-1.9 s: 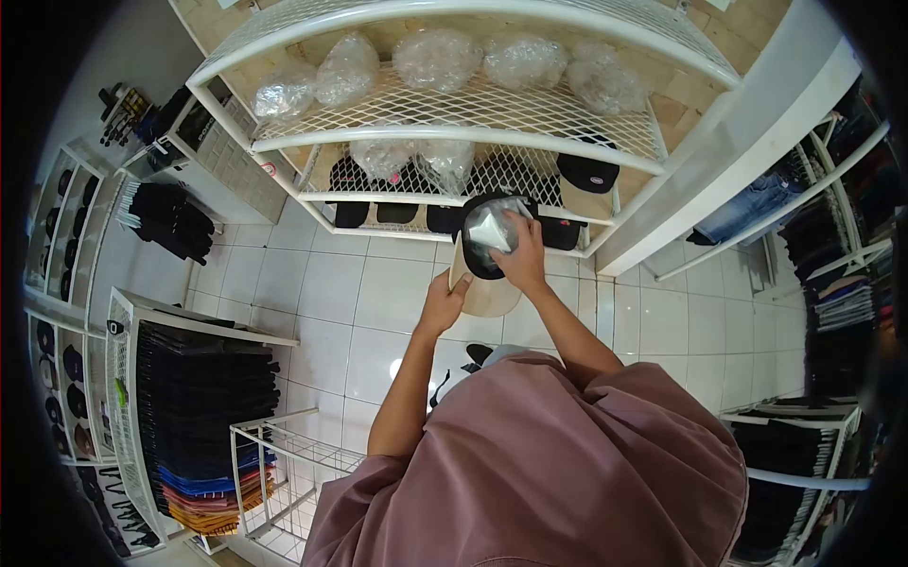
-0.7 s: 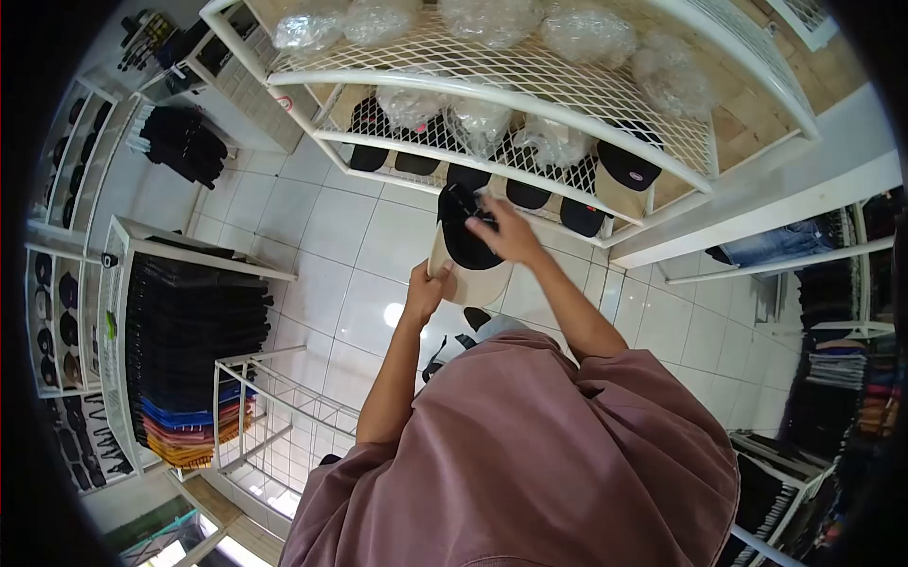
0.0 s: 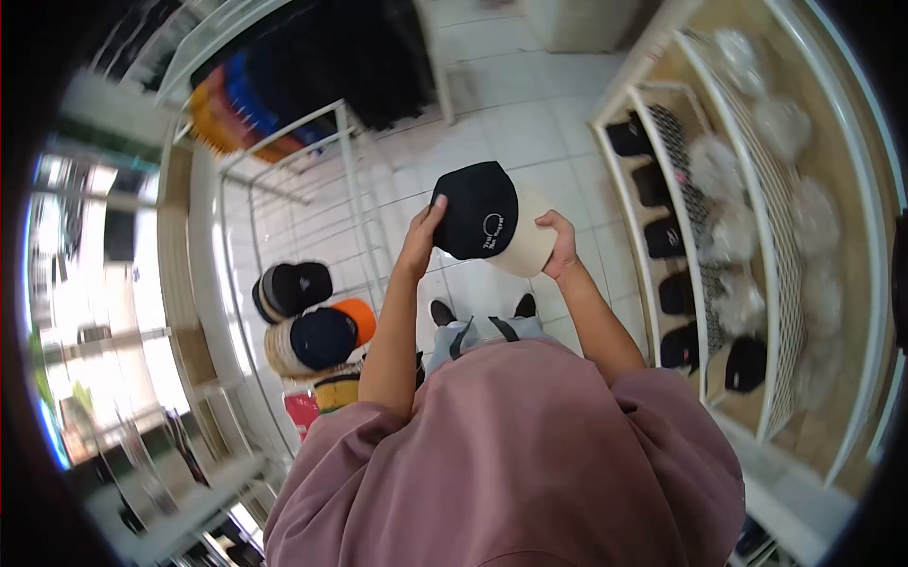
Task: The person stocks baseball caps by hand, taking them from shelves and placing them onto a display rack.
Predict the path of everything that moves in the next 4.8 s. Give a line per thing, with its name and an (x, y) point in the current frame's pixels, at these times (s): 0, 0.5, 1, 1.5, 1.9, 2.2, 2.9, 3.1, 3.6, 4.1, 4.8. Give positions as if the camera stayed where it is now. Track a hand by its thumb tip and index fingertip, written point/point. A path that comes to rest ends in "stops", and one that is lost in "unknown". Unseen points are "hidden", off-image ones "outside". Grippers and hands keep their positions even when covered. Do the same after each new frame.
black cap with cream brim: (490, 217) (314, 262) (307, 277) (299, 279) stops
black cap with tan brim: (739, 364) (739, 364) (739, 364) (739, 364) (739, 364) (739, 364) (739, 364) (744, 381) (710, 381) (687, 383) (670, 354)
left hand: (442, 201)/(454, 204) (273, 270)/(272, 266) (290, 291)/(284, 289) (284, 291)/(276, 294) (404, 256)/(396, 248) (535, 251)/(529, 240) (680, 369)/(684, 360) (681, 374)/(686, 364) (701, 388)/(691, 390) (667, 369)/(667, 364) (654, 336)/(653, 329)
right hand: (540, 217)/(515, 205) (330, 254)/(339, 239) (308, 280)/(322, 268) (300, 272)/(318, 274) (405, 230)/(408, 229) (576, 239)/(571, 233) (715, 386)/(708, 380) (722, 391)/(722, 392) (667, 402)/(673, 403) (685, 376)/(728, 386) (721, 387)/(739, 402)

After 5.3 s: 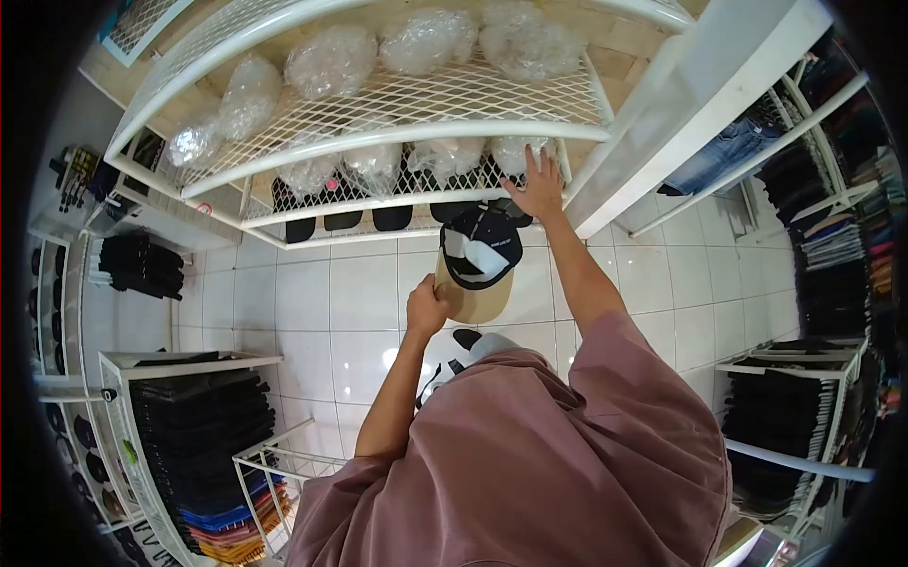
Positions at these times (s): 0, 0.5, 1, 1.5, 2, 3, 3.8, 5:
black cap with tan brim: (478, 262) (461, 264) (360, 304) (318, 464) (353, 524) (370, 532) (375, 537) (375, 537)
left hand: (441, 288)/(438, 283) (423, 286)/(424, 277) (310, 330)/(324, 324) (298, 504)/(300, 495) (353, 552)/(353, 553) (368, 546)/(366, 552) (329, 371)/(326, 367) (301, 268)/(299, 266)
right hand: (503, 183)/(529, 147) (431, 276)/(442, 241) (377, 288)/(367, 292) (319, 439)/(319, 428) (346, 516)/(337, 504) (362, 534)/(355, 516) (357, 334)/(361, 330) (293, 213)/(297, 213)

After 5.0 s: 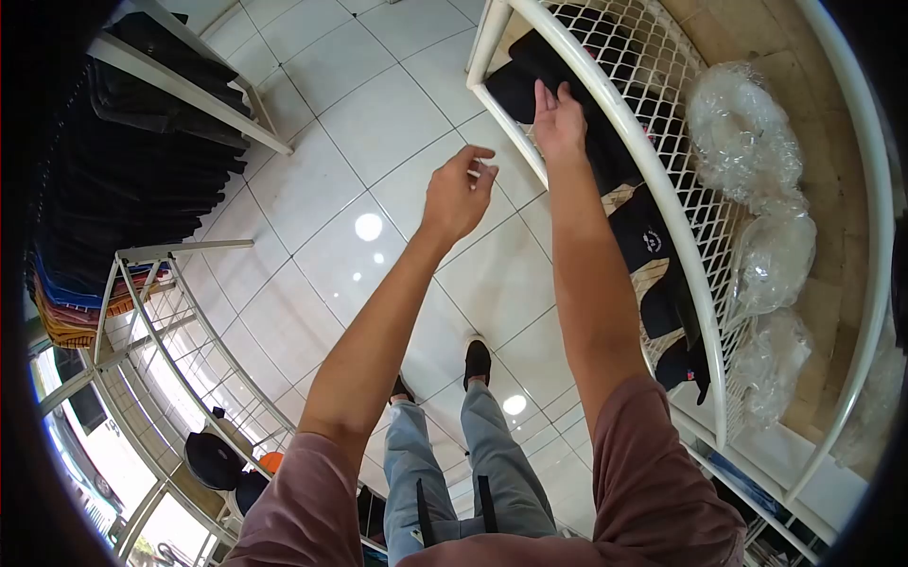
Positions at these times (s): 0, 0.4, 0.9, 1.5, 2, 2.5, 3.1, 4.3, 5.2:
black cap with red lettering: (536, 78) (474, 175) (240, 408) (219, 440) (212, 452) (217, 449) (217, 449) (217, 449) hidden
black cap with round pink logo: (613, 156) (613, 156) (613, 156) (613, 156) (613, 156) (613, 156) (595, 145) (242, 408) (217, 445)
left hand: (493, 168)/(489, 155) (401, 225)/(382, 202) (193, 440)/(201, 430) (203, 460)/(204, 459) (205, 476)/(196, 477) (209, 427)/(195, 417) (498, 246)/(488, 216) (199, 440)/(205, 428) (208, 470)/(200, 469)
right hand: (566, 83)/(555, 83) (495, 240)/(492, 221) (286, 415)/(288, 383) (232, 444)/(231, 412) (219, 460)/(226, 440) (231, 388)/(236, 374) (619, 173)/(598, 171) (278, 396)/(279, 378) (235, 476)/(224, 440)

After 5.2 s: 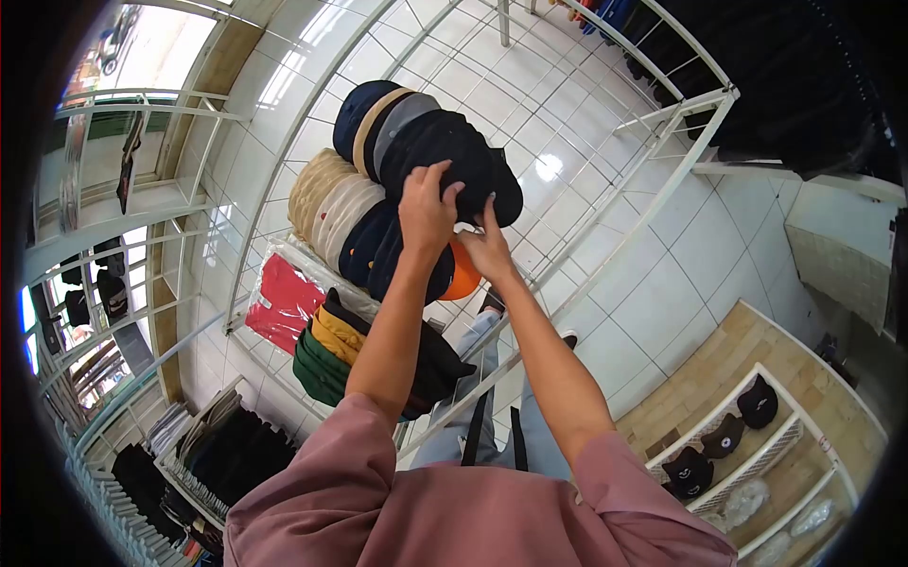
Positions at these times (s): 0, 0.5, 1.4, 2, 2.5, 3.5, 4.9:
black cap with multicolored logo: (688, 472) (688, 472) (688, 472) (686, 467) (684, 402) (505, 191) (444, 156)
left hand: (459, 185)/(449, 164) (534, 229)/(527, 205) (687, 467)/(694, 463) (684, 470)/(695, 462) (712, 406)/(714, 381) (467, 204)/(457, 187) (672, 421)/(683, 410)
right hand: (458, 231)/(497, 197) (534, 269)/(554, 227) (686, 485)/(680, 470) (668, 477)/(668, 470) (660, 446)/(665, 431) (511, 222)/(532, 209) (669, 427)/(667, 412)

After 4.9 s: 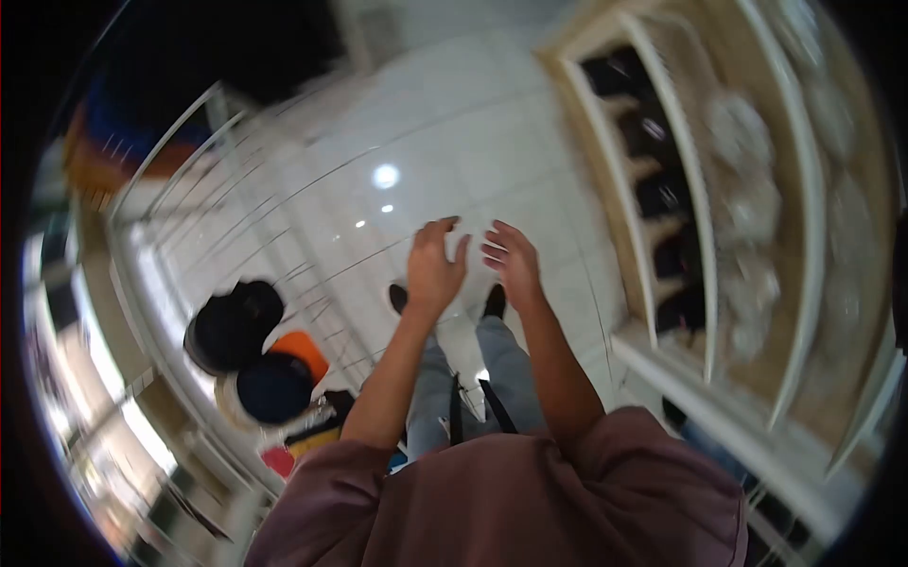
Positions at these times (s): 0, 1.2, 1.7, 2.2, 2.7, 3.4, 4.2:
dark green cap: (675, 254) (651, 264) (414, 235) (223, 331) (239, 308) (251, 313) (251, 313)
left hand: (465, 237)/(454, 219) (620, 270)/(613, 252) (378, 236)/(369, 228) (190, 348)/(193, 340) (227, 324)/(221, 323) (272, 295)/(260, 292) (652, 338)/(654, 327)
right hand: (501, 232)/(493, 223) (635, 303)/(633, 296) (479, 257)/(478, 237) (235, 320)/(249, 277) (245, 323)/(259, 302) (309, 283)/(308, 272) (663, 333)/(657, 325)

